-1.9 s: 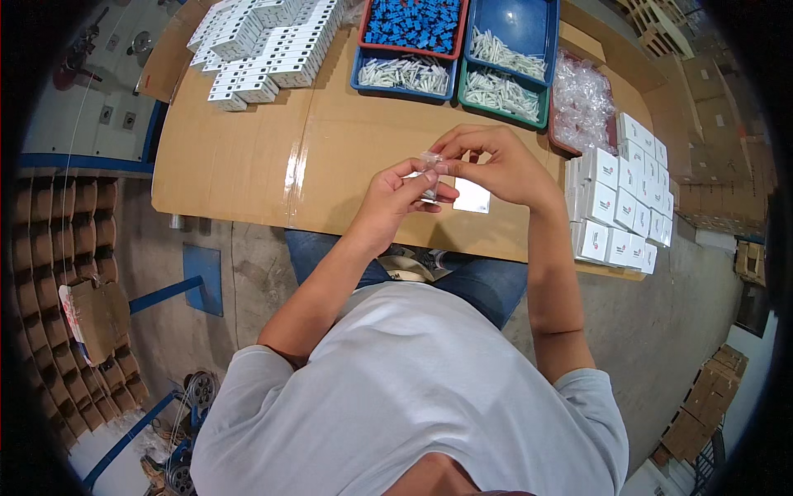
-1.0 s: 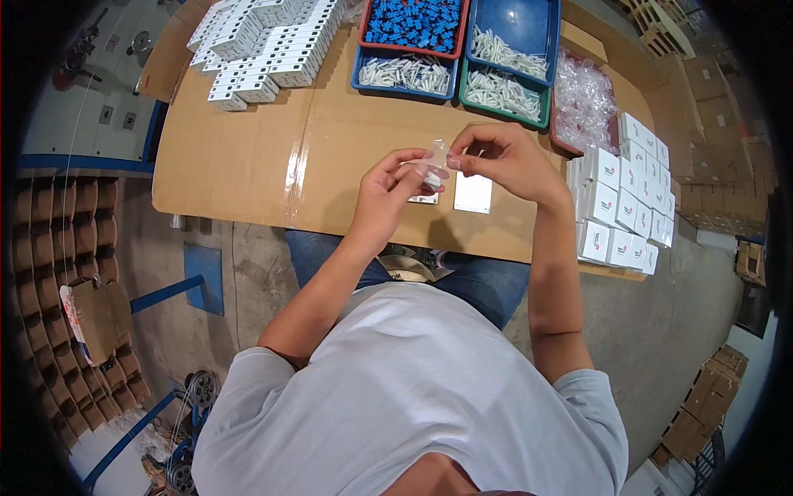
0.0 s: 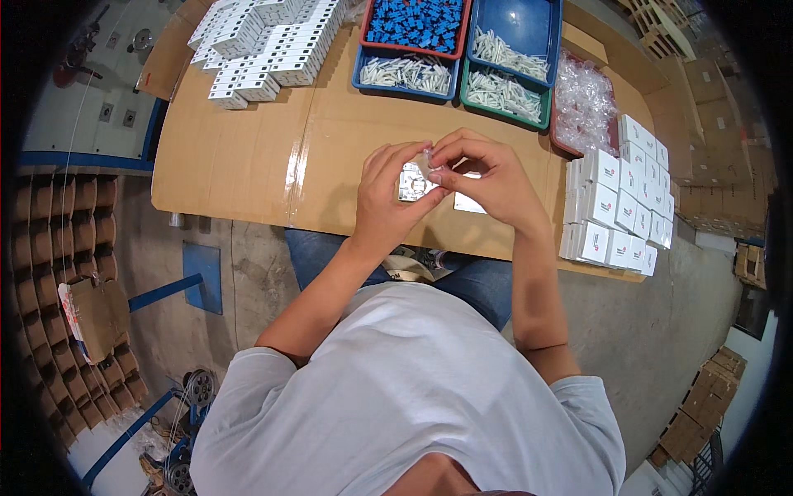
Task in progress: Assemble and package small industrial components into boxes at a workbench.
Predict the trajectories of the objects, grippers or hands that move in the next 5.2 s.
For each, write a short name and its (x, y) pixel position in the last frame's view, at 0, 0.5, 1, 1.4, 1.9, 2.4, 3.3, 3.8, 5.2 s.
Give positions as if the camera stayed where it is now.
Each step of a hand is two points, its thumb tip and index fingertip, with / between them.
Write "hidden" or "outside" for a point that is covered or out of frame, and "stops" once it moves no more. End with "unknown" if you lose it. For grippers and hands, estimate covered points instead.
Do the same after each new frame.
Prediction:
small clear plastic bag: (423, 169) (422, 170) (380, 169) (380, 182) (383, 187) (384, 188) (382, 184) (391, 145) (426, 168)
small white plastic wall plug: hidden hidden hidden hidden hidden hidden (521, 63) (530, 119) hidden
left hand: (435, 185)/(425, 143) (435, 183)/(429, 152) (386, 172)/(381, 157) (383, 183)/(379, 169) (385, 189)/(381, 174) (388, 191)/(383, 176) (389, 187)/(383, 174) (368, 129)/(397, 127) (412, 147)/(445, 160)
right hand: (437, 178)/(434, 165) (444, 187)/(438, 173) (477, 129)/(475, 122) (503, 76)/(499, 71) (489, 67)/(482, 56) (500, 60)/(490, 51) (527, 54)/(523, 51) (540, 118)/(533, 111) (442, 158)/(444, 148)

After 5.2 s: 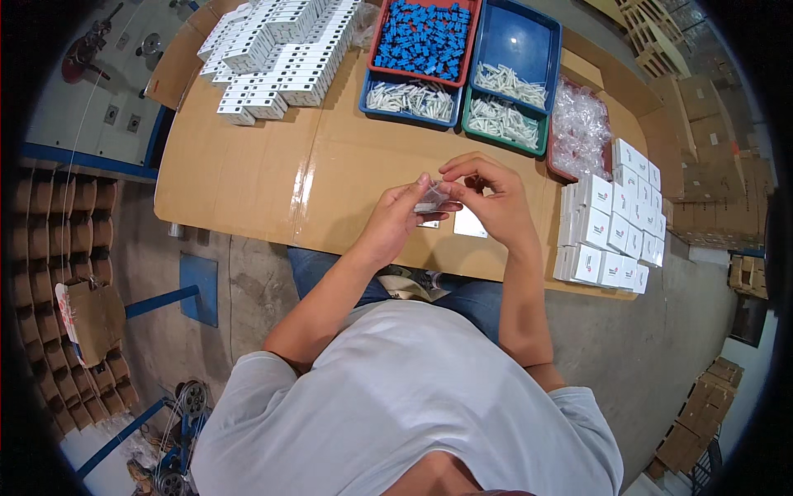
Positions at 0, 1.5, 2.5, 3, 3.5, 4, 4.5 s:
left hand: (419, 176)/(449, 189) (427, 188)/(429, 177) (415, 182)/(420, 174) (420, 182)/(426, 174) (421, 183)/(426, 177) stops
right hand: (447, 187)/(449, 178) (454, 195)/(454, 183) (447, 187)/(447, 181) (448, 188)/(445, 184) (441, 187)/(440, 178) (440, 193)/(441, 187) (434, 196)/(435, 191)

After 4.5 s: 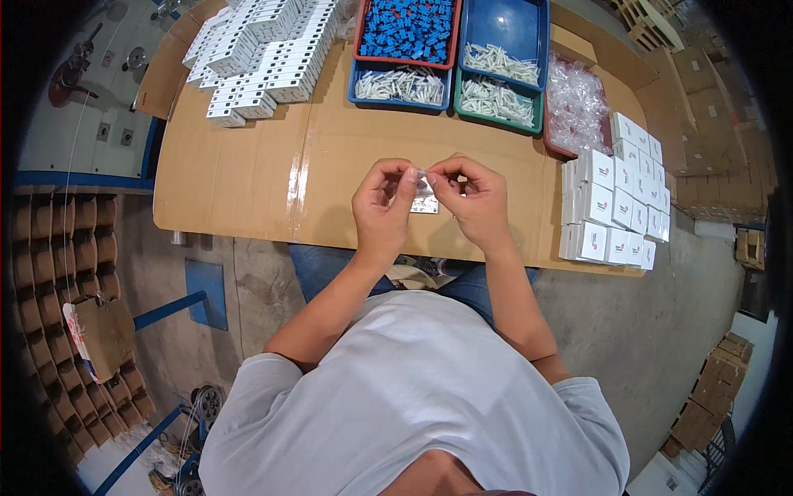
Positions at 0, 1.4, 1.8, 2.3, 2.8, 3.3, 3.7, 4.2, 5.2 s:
left hand: (414, 174)/(413, 165) (424, 182)/(426, 180) (416, 182)/(429, 182) (408, 200)/(408, 191) (411, 199)/(411, 192) (412, 201)/(411, 195) (414, 213)/(411, 200) (411, 217)/(409, 197) (425, 218)/(406, 177)
right hand: (427, 180)/(428, 175) (444, 183)/(435, 177) (443, 181)/(434, 173) (427, 199)/(429, 192) (430, 195)/(431, 191) (433, 196)/(432, 191) (434, 201)/(433, 198) (435, 203)/(430, 198) (442, 59)/(440, 50)

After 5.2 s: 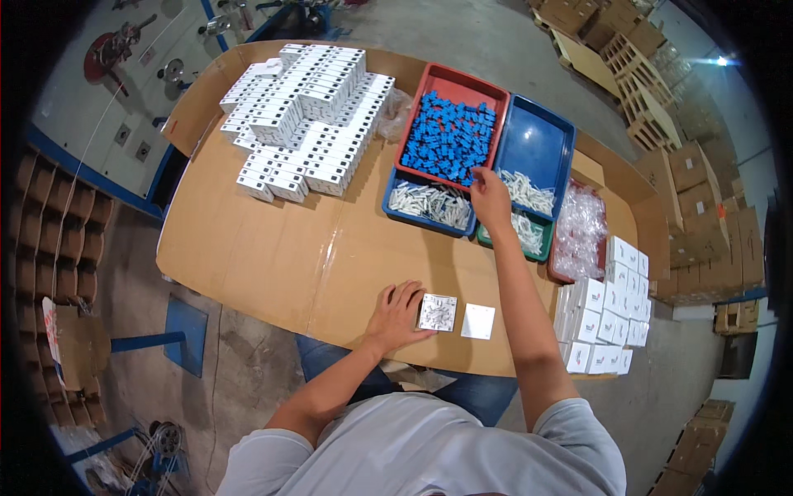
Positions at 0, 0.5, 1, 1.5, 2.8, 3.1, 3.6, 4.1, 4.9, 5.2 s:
small clear plastic bag: (437, 314) (437, 314) (437, 314) (437, 314) (431, 307) (440, 314) (450, 320) (449, 314) (449, 317) (462, 333)
white square plastic housing base: (437, 312) (437, 312) (437, 312) (437, 312) (432, 306) (440, 313) (448, 319) (449, 314) (450, 316) (463, 331)
small blue connector: hidden hidden (471, 137) (486, 208) (478, 299) (476, 296) (487, 295) (498, 300) (496, 297) (476, 306)
left hand: (434, 331)/(422, 290) (434, 329)/(422, 289) (436, 329)/(425, 291) (431, 330)/(420, 288) (430, 321)/(412, 281) (440, 327)/(425, 285) (436, 310)/(445, 284) (449, 319)/(444, 284) (438, 304)/(447, 281) (436, 304)/(462, 292)
right hand: (474, 180)/(473, 171) (453, 142)/(455, 126) (461, 141)/(465, 127) (500, 219)/(479, 197) (491, 291)/(475, 288) (484, 304)/(473, 283) (491, 307)/(486, 281) (496, 312)/(492, 287) (496, 308)/(493, 284) (471, 320)/(478, 295)

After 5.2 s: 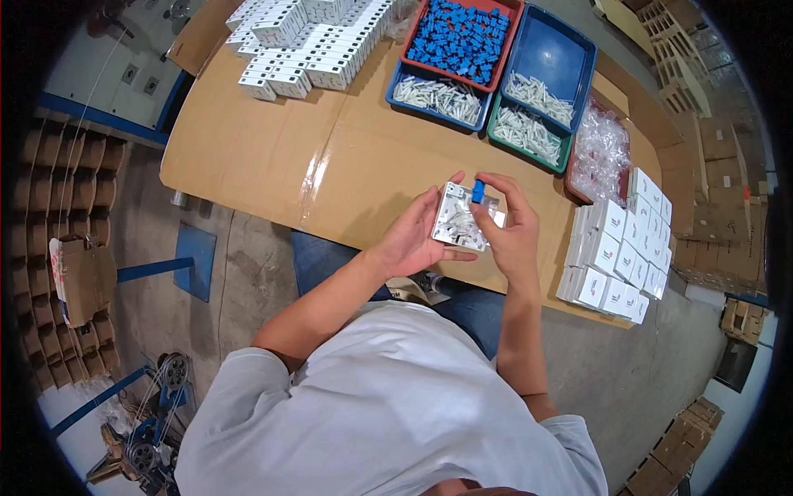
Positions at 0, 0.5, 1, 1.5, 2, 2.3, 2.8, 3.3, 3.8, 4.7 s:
small clear plastic bag: (462, 223) (482, 218) (477, 223) (478, 221) (471, 224) (468, 219) (460, 223) (438, 220) (439, 218) (444, 226)
white square plastic housing base: (462, 218) (465, 221) (461, 223) (461, 220) (456, 223) (456, 224) (449, 222) (438, 214) (441, 214) (445, 221)
white square cover with logo: (497, 221) hidden hidden hidden hidden hidden hidden (486, 223) (486, 221) (528, 220)
small blue connector: (478, 191) (467, 197) (462, 202) (461, 201) (453, 203) (451, 200) (445, 200) (423, 188) (425, 188) (433, 193)
left hand: (434, 186)/(465, 180) (448, 200)/(479, 201) (444, 201)/(475, 204) (442, 200)/(473, 204) (437, 201)/(469, 206) (437, 199)/(469, 205) (431, 199)/(465, 206) (423, 191)/(453, 190) (417, 184)/(456, 187) (418, 187)/(464, 191)
right hand: (473, 207)/(482, 177) (468, 214)/(472, 186) (463, 217)/(467, 190) (459, 218)/(466, 189) (452, 220)/(459, 193) (451, 215)/(456, 192) (447, 216)/(452, 189) (497, 224)/(508, 220) (495, 226)/(502, 224) (567, 215)/(537, 183)

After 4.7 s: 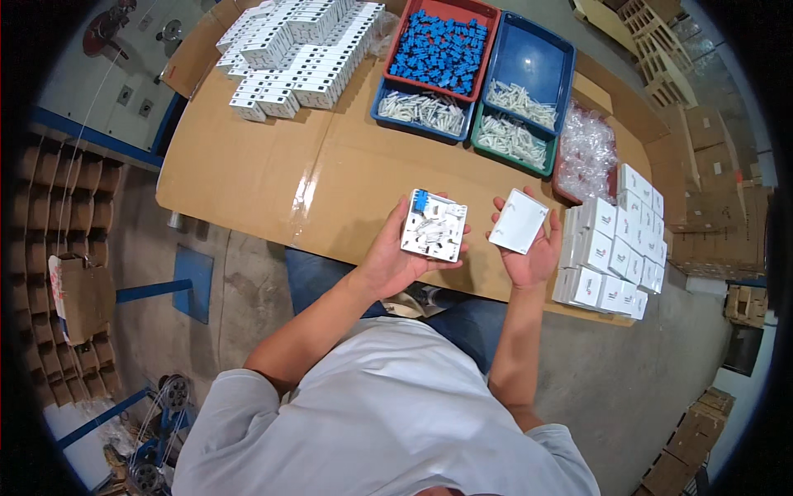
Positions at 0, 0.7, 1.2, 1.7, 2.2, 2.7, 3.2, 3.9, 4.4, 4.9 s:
white square plastic housing base: (434, 227) (437, 228) (432, 229) (433, 231) (431, 233) (435, 233) (431, 228) (442, 213) (434, 233) (447, 223)
white square cover with logo: (518, 222) (517, 225) (459, 234) (445, 241) (443, 243) (451, 240) (444, 238) (457, 219) (435, 232) (457, 225)
small blue connector: (420, 201) (428, 201) (432, 204) (439, 202) (436, 204) hidden hidden (446, 187) hidden hidden
left hand: (405, 195)/(450, 197) (408, 198)/(451, 200) (419, 199)/(456, 209) (423, 208)/(454, 209) (423, 210)/(457, 217) (429, 211)/(461, 220) (422, 212)/(457, 220) (420, 205)/(458, 205) (397, 189)/(455, 211) (413, 202)/(460, 204)
right hand: (556, 214)/(524, 185) (561, 219)/(512, 184) (436, 257)/(455, 201) (421, 266)/(436, 210) (423, 270)/(436, 213) unknown

